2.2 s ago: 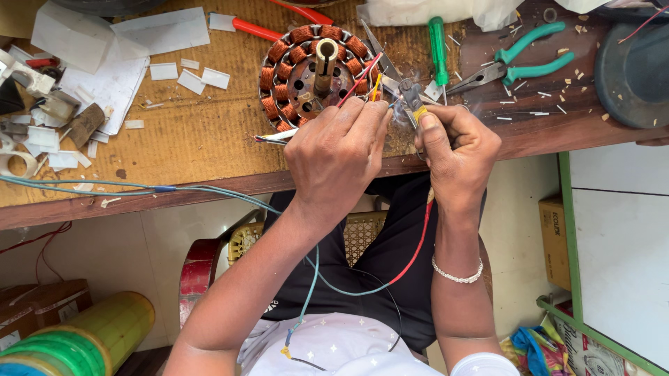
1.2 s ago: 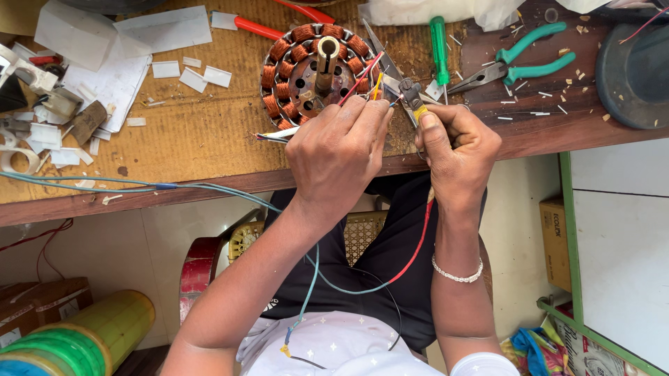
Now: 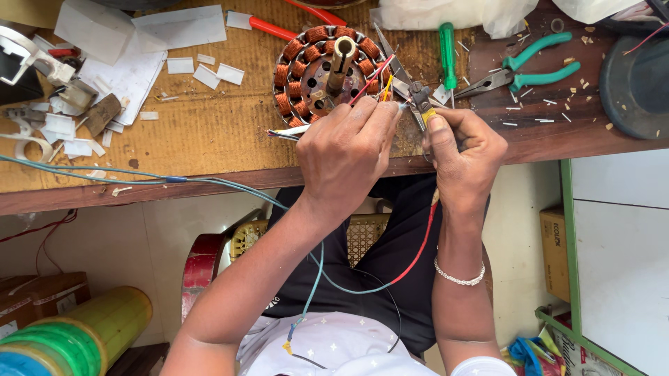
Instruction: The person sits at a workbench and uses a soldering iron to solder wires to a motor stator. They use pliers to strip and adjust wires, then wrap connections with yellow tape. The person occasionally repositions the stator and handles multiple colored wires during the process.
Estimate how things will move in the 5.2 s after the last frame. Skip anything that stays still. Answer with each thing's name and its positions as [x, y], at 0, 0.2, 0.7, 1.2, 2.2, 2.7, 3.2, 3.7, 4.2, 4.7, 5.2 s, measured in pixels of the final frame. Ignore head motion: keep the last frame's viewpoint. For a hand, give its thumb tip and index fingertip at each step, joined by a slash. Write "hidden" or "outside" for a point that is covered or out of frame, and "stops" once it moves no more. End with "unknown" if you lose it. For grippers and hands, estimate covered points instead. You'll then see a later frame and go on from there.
yellow-handled cutter tool with attached lead: [429, 114] [457, 105] [464, 95] [454, 98] [452, 98] [452, 97] [451, 99] [451, 97] [436, 83] [422, 86] [420, 87]
copper-wound motor stator with lead wires: [332, 80] [330, 83] [337, 79] [333, 82] [331, 88] [338, 87] [339, 84] [349, 85] [336, 81] [333, 70] [329, 71]
left hand: [394, 115]/[387, 108] [403, 118]/[389, 96] [364, 98]/[353, 84] [342, 94]/[346, 80] [211, 24]/[195, 13] [295, 36]/[273, 12] [392, 84]/[385, 62] [388, 89]/[395, 76] [385, 92]/[380, 81] [385, 84]/[379, 69] [385, 84]/[379, 67]
right hand: [434, 117]/[430, 114] [461, 106]/[455, 104] [468, 101]/[463, 92] [460, 104]/[453, 93] [460, 101]/[454, 90] [456, 104]/[450, 94] [456, 104]/[450, 93] [457, 104]/[451, 93] [438, 91]/[432, 80] [432, 87]/[420, 87] [427, 89]/[418, 87]

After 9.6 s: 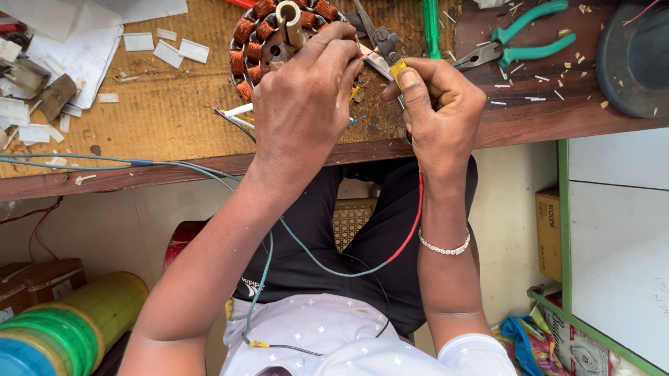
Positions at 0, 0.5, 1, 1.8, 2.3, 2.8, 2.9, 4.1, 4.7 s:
yellow-handled cutter tool with attached lead: [397, 68] [397, 69] [397, 69] [397, 68] [400, 71] [448, 84] [468, 105] [475, 184] [526, 163]
left hand: [362, 61]/[350, 52] [362, 64]/[351, 53] [361, 63]/[349, 54] [359, 63]/[350, 52] [357, 62]/[345, 33] [117, 329]/[135, 343] [185, 332]/[180, 343] [306, 345]/[301, 332] [292, 323]/[277, 314]
right hand: [405, 69]/[397, 65] [405, 70]/[397, 65] [406, 71]/[397, 66] [405, 71]/[397, 65] [409, 73]/[399, 69] [454, 84]/[447, 73] [471, 105]/[467, 97] [482, 182]/[477, 170] [529, 159]/[525, 151]

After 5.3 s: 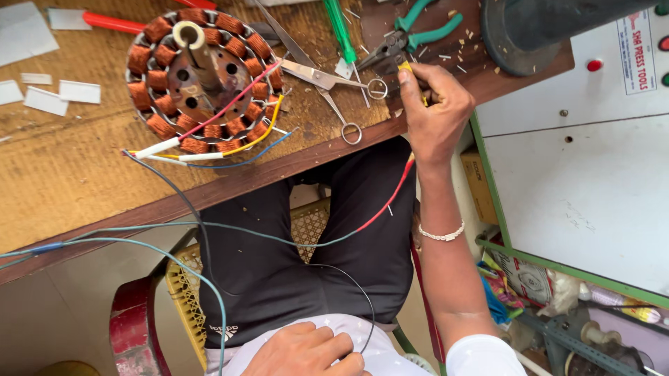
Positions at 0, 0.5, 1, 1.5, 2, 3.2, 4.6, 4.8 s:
yellow-handled cutter tool with attached lead: [405, 70] [399, 67] [427, 62] [444, 64] [484, 122] [406, 144] [413, 147] [454, 135]
left hand: [364, 372]/[344, 361] [351, 370]/[347, 357] [347, 370]/[345, 357] [351, 372]/[347, 360] outside/[353, 362] outside outside outside
right hand: [404, 72]/[410, 66] [399, 69]/[405, 61] [431, 58]/[419, 68] [451, 54]/[430, 66] [482, 125]/[453, 117] [400, 136]/[409, 133] [404, 135]/[415, 134] [443, 125]/[440, 117]

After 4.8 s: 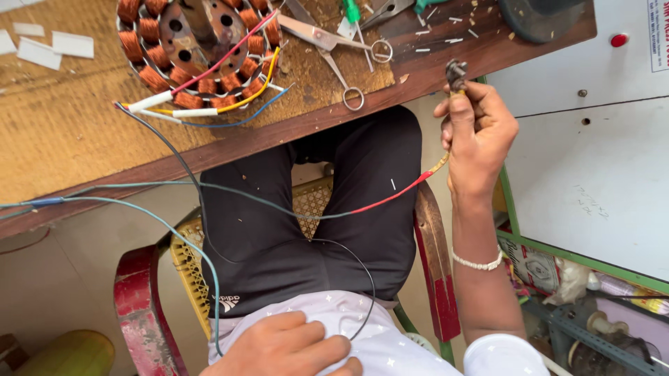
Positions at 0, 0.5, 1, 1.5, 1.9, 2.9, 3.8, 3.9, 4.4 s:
yellow-handled cutter tool with attached lead: [458, 93] [493, 85] outside outside outside [332, 38] [266, 83] stops
steel scissors: [323, 41] [323, 41] [323, 41] [323, 41] [323, 41] [323, 41] [323, 41] [301, 43] [349, 76]
copper-wound motor stator with lead wires: [199, 40] [199, 40] [198, 27] [203, 11] [218, 13] [198, 17] [156, 34] [151, 28] [174, 35]
left hand: [335, 371]/[343, 362] [286, 313]/[249, 281] [285, 6]/outside outside outside [267, 24]/[250, 7] [248, 81]/[231, 70] [247, 71]/[230, 56] [244, 33]/[234, 10]
right hand: [449, 93]/[446, 85] [488, 80]/[471, 64] outside outside outside [312, 51]/[319, 25] [362, 73]/[357, 55] [332, 90]/[340, 46] [378, 133]/[386, 91]

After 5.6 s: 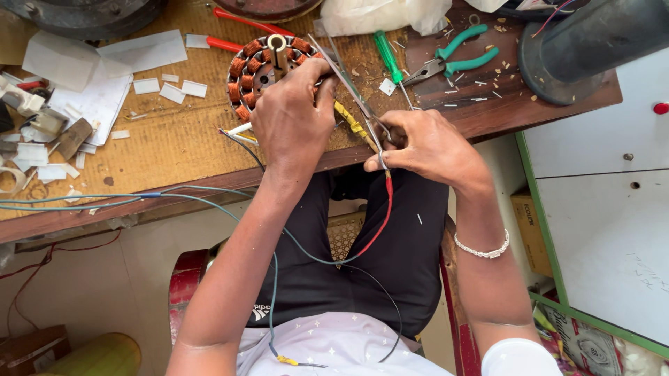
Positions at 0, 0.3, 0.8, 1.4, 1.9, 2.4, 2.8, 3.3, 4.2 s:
yellow-handled cutter tool with attached lead: [349, 119] [349, 119] [349, 119] [349, 119] [349, 119] [349, 119] [349, 119] [349, 109] [389, 71]
steel scissors: [363, 107] [363, 105] [363, 102] [361, 99] [365, 105] [422, 76] [435, 85] [446, 89] [446, 89]
left hand: [332, 78]/[327, 68] [331, 77]/[328, 68] [331, 78]/[330, 68] [331, 76]/[329, 67] [333, 75]/[331, 65] [342, 77]/[332, 69] [339, 75]/[336, 70] [322, 92]/[312, 73] [321, 85]/[316, 77]
right hand: [368, 165]/[387, 136] [369, 162]/[391, 140] [373, 164]/[383, 129] [371, 162]/[389, 134] [373, 164]/[388, 136] [426, 125]/[453, 81] [462, 123]/[468, 98] [341, 117]/[342, 76] [396, 73]/[382, 72]

